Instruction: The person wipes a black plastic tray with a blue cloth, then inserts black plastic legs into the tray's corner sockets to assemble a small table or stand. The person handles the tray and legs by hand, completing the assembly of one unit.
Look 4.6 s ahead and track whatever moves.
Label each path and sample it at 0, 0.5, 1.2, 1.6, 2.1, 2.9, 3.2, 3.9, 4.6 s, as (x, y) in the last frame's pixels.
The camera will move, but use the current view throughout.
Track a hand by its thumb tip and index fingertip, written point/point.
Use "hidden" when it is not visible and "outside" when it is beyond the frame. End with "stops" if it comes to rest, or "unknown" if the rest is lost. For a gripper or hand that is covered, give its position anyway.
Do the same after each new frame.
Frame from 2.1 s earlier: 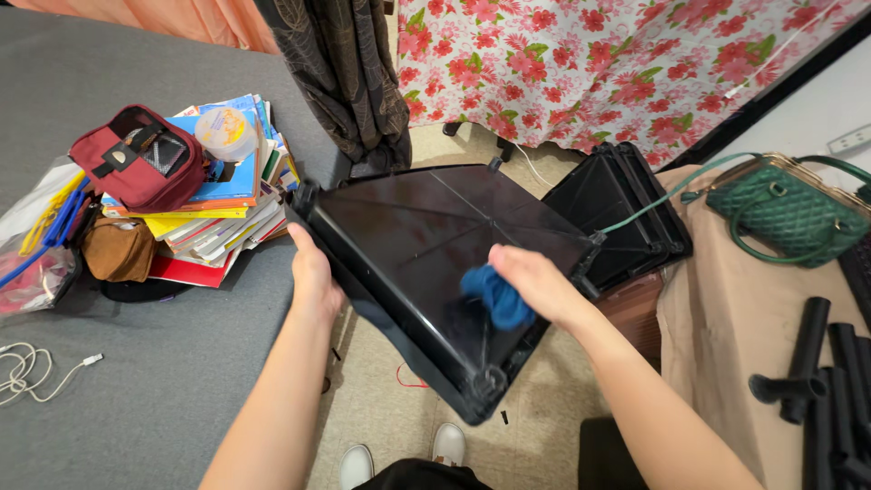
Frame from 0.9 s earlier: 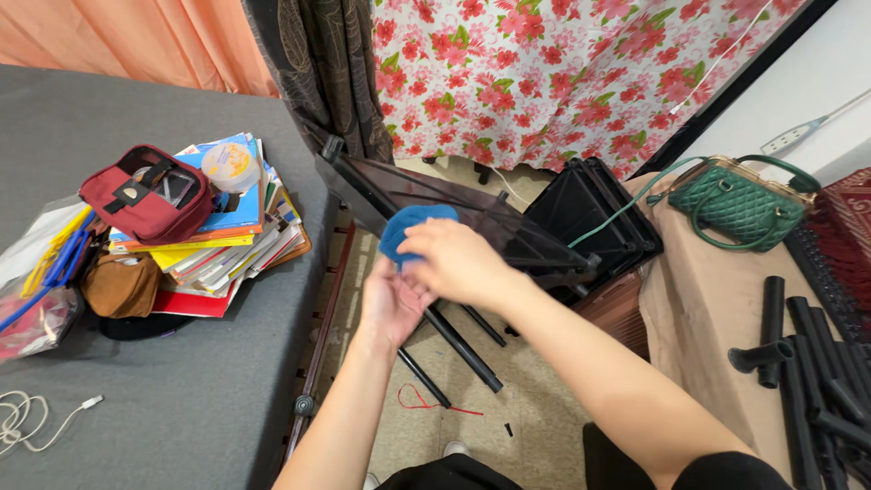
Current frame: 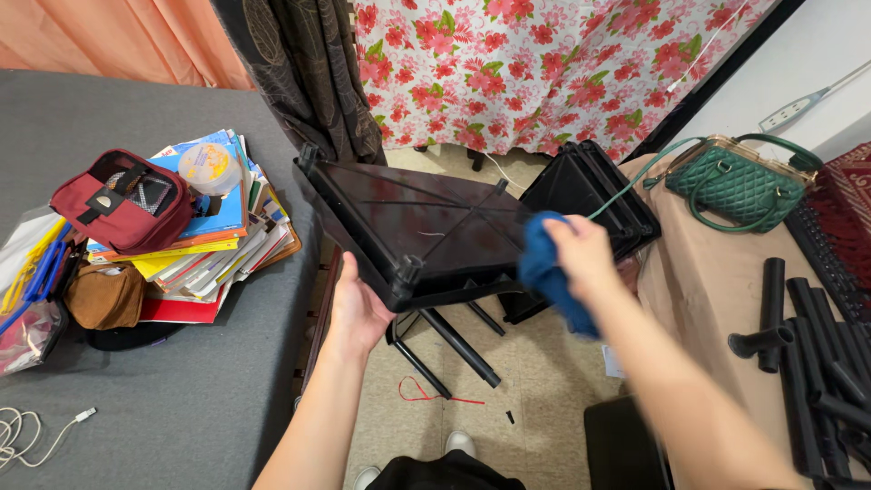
black plastic tray: (429, 229) (440, 237) (434, 237) (433, 241) (435, 242) (431, 254) (433, 252) (431, 252) (424, 255)
blue cloth: (551, 265) (493, 284) (423, 281) (453, 277) (437, 284) (475, 261) (364, 297) (355, 275) (519, 279)
left hand: (348, 256)/(392, 249) (344, 263)/(375, 257) (330, 291)/(362, 283) (335, 292)/(367, 285) (324, 301)/(357, 296) (324, 314)/(352, 316) (321, 315)/(356, 310) (319, 316)/(352, 315) (311, 308)/(345, 307)
right hand: (548, 220)/(542, 221) (494, 323)/(487, 304) (410, 315)/(400, 300) (470, 304)/(470, 292) (436, 259)/(433, 253) (471, 234)/(474, 229) (400, 309)/(385, 296) (358, 298)/(345, 284) (530, 276)/(523, 268)

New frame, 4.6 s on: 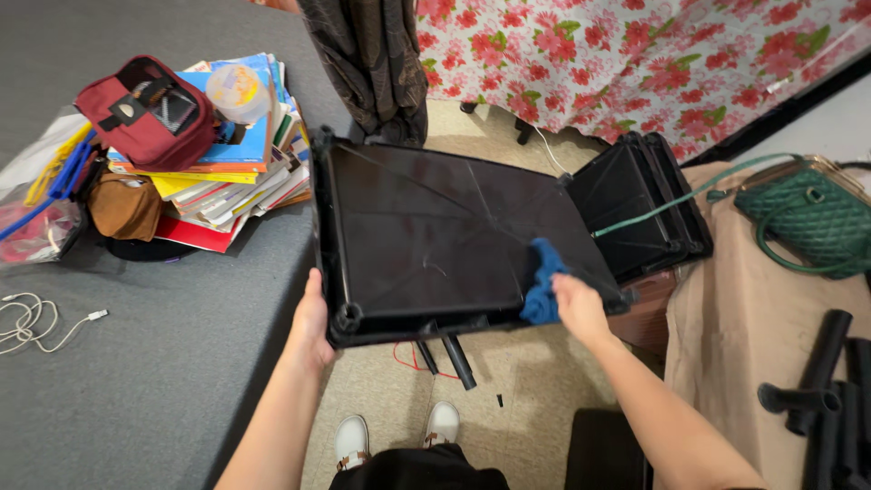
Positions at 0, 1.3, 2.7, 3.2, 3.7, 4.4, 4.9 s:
black plastic tray: (446, 238) (450, 248) (449, 244) (424, 255) (434, 269) (430, 246) (423, 211)
blue cloth: (544, 283) (472, 325) (434, 298) (542, 238) (470, 260) (443, 241) (573, 243)
left hand: (317, 271)/(354, 276) (320, 274)/(353, 273) (388, 276)/(388, 275) (373, 288)/(366, 281) (339, 304)/(353, 301) (346, 287)/(355, 278) (346, 257)/(358, 247)
right hand: (557, 283)/(551, 272) (480, 358)/(476, 328) (420, 318)/(417, 293) (555, 226)/(561, 217) (456, 287)/(452, 272) (447, 278)/(440, 258) (552, 242)/(561, 232)

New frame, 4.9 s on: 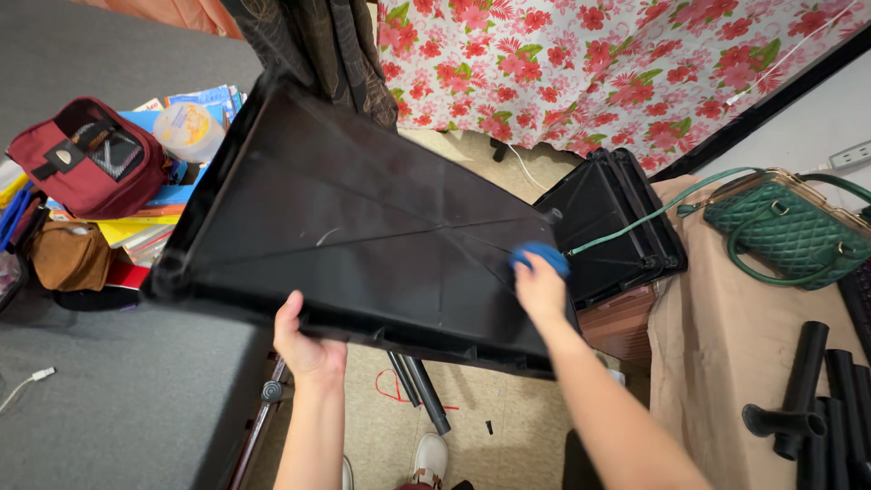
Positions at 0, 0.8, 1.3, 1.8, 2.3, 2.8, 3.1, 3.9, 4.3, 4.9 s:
black plastic tray: (374, 238) (351, 189) (372, 220) (356, 201) (422, 207) (470, 203) (445, 235) (412, 234) (432, 221) (365, 289)
blue cloth: (540, 259) (535, 330) (413, 264) (580, 345) (552, 301) (545, 184) (520, 142) (437, 207) (522, 253) (490, 322)
left hand: (291, 294)/(305, 282) (253, 182)/(274, 170) (272, 156)/(296, 153) (258, 130)/(282, 130) (404, 93)/(412, 90) (483, 443)/(473, 349) (447, 335)/(443, 326) (375, 202)/(385, 235) (408, 208)/(407, 226) (499, 311)/(458, 302)
right hand: (519, 259)/(527, 248) (528, 319)/(536, 308) (385, 312)/(342, 288) (515, 378)/(543, 340) (508, 308)/(550, 286) (501, 194)/(531, 185) (481, 147)/(504, 181) (412, 275)/(402, 230) (548, 276)/(551, 261) (498, 228)/(483, 243)

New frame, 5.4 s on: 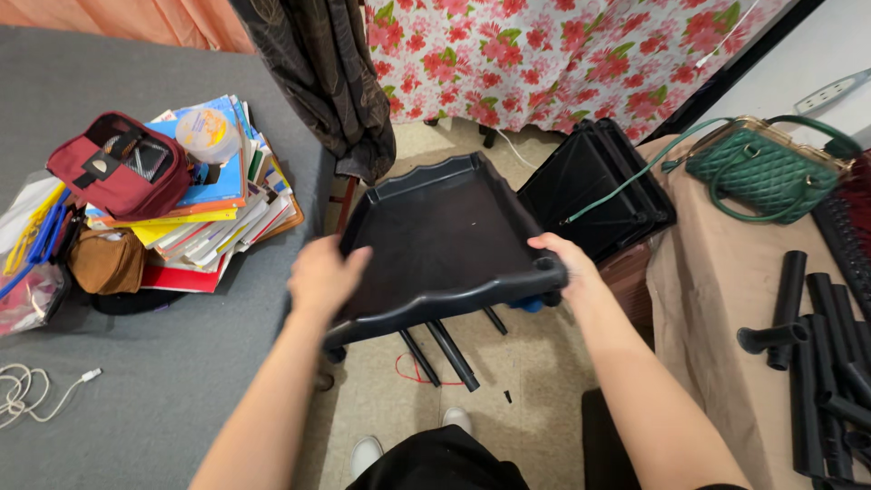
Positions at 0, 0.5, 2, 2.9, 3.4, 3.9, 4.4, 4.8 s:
black plastic tray: (435, 245) (451, 232) (435, 226) (482, 238) (475, 240) (472, 239) (477, 241) (482, 240)
blue cloth: (533, 302) (593, 265) (589, 295) (538, 376) (534, 368) (534, 253) (515, 309) (494, 371)
left hand: (369, 248)/(344, 243) (366, 287)/(363, 290) (370, 314)/(359, 292) (376, 297)/(345, 283) (438, 344)/(434, 350) (441, 337)/(453, 342) (434, 343)/(438, 343) (429, 340)/(440, 338)
right hand: (534, 237)/(526, 240) (625, 224)/(619, 224) (596, 248)/(600, 260) (548, 341)/(569, 341) (539, 327)/(561, 340) (530, 253)/(538, 242) (508, 341)/(518, 337) (470, 356)/(476, 359)

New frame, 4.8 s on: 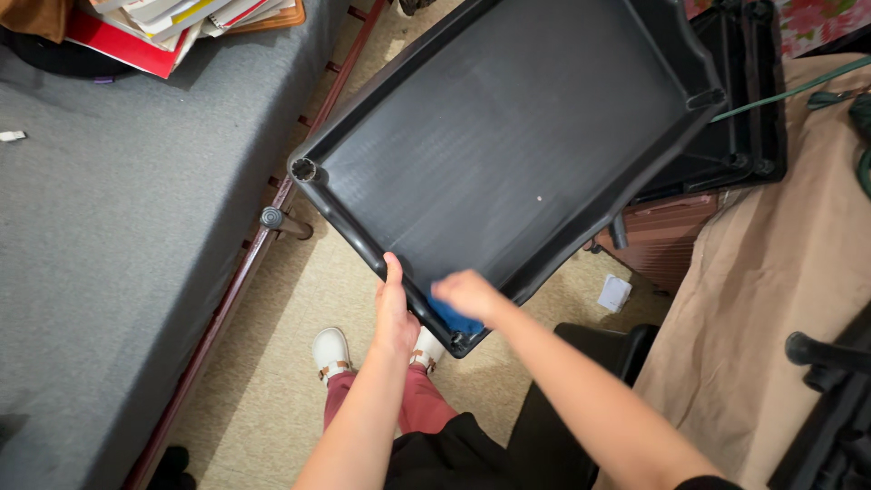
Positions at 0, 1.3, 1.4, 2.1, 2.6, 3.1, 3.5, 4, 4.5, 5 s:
black plastic tray: (504, 150) (515, 145) (514, 144) (522, 147) (518, 137) (525, 130) (524, 124) (531, 122) (526, 119) (535, 113)
blue cloth: (456, 313) (404, 215) (431, 188) (448, 104) (412, 151) (572, 0) (500, 26) (464, 71) outside (517, 20)
left hand: (388, 255)/(406, 255) (346, 200)/(333, 202) (350, 202)/(338, 205) (337, 201)/(347, 218) (393, 116)/(354, 81) (424, 77)/(395, 90) (421, 84)/(393, 96) (445, 63)/(408, 56) (486, 35)/(456, 52) (486, 36)/(457, 54)
right hand: (435, 287)/(440, 291) (411, 254)/(399, 239) (452, 223)/(443, 209) (453, 148)/(448, 135) (431, 187)/(420, 168) (533, 31)/(544, 13) (504, 58)/(504, 48) (464, 110)/(460, 90) (565, 1)/outside (514, 42)/(514, 30)

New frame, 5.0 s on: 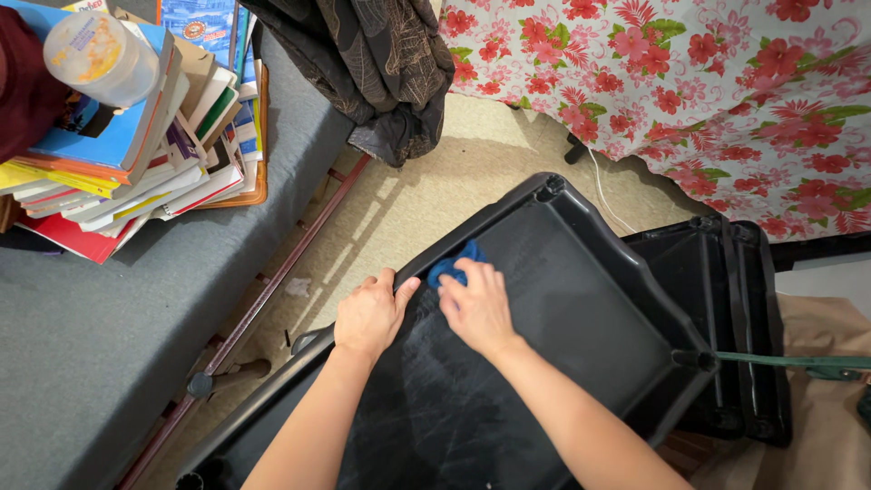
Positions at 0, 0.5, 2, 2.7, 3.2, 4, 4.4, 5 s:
black plastic tray: (470, 374) (468, 377) (460, 380) (461, 378) (461, 380) (436, 403) (437, 406) (467, 426)
blue cloth: (455, 265) (521, 215) (506, 228) (443, 295) (583, 274) (557, 336) (413, 385) (446, 374)
left hand: (416, 281)/(388, 286) (415, 284)/(386, 288) (415, 291)/(384, 295) (414, 292)/(384, 296) (417, 292)/(388, 293) (380, 313)/(346, 279) (345, 332)/(318, 304) outside
right hand: (450, 288)/(450, 276) (505, 233)/(512, 230) (484, 256)/(492, 249) (452, 318)/(452, 305) (579, 308)/(578, 283) (583, 350)/(588, 336) (435, 415)/(430, 392) (457, 386)/(470, 358)

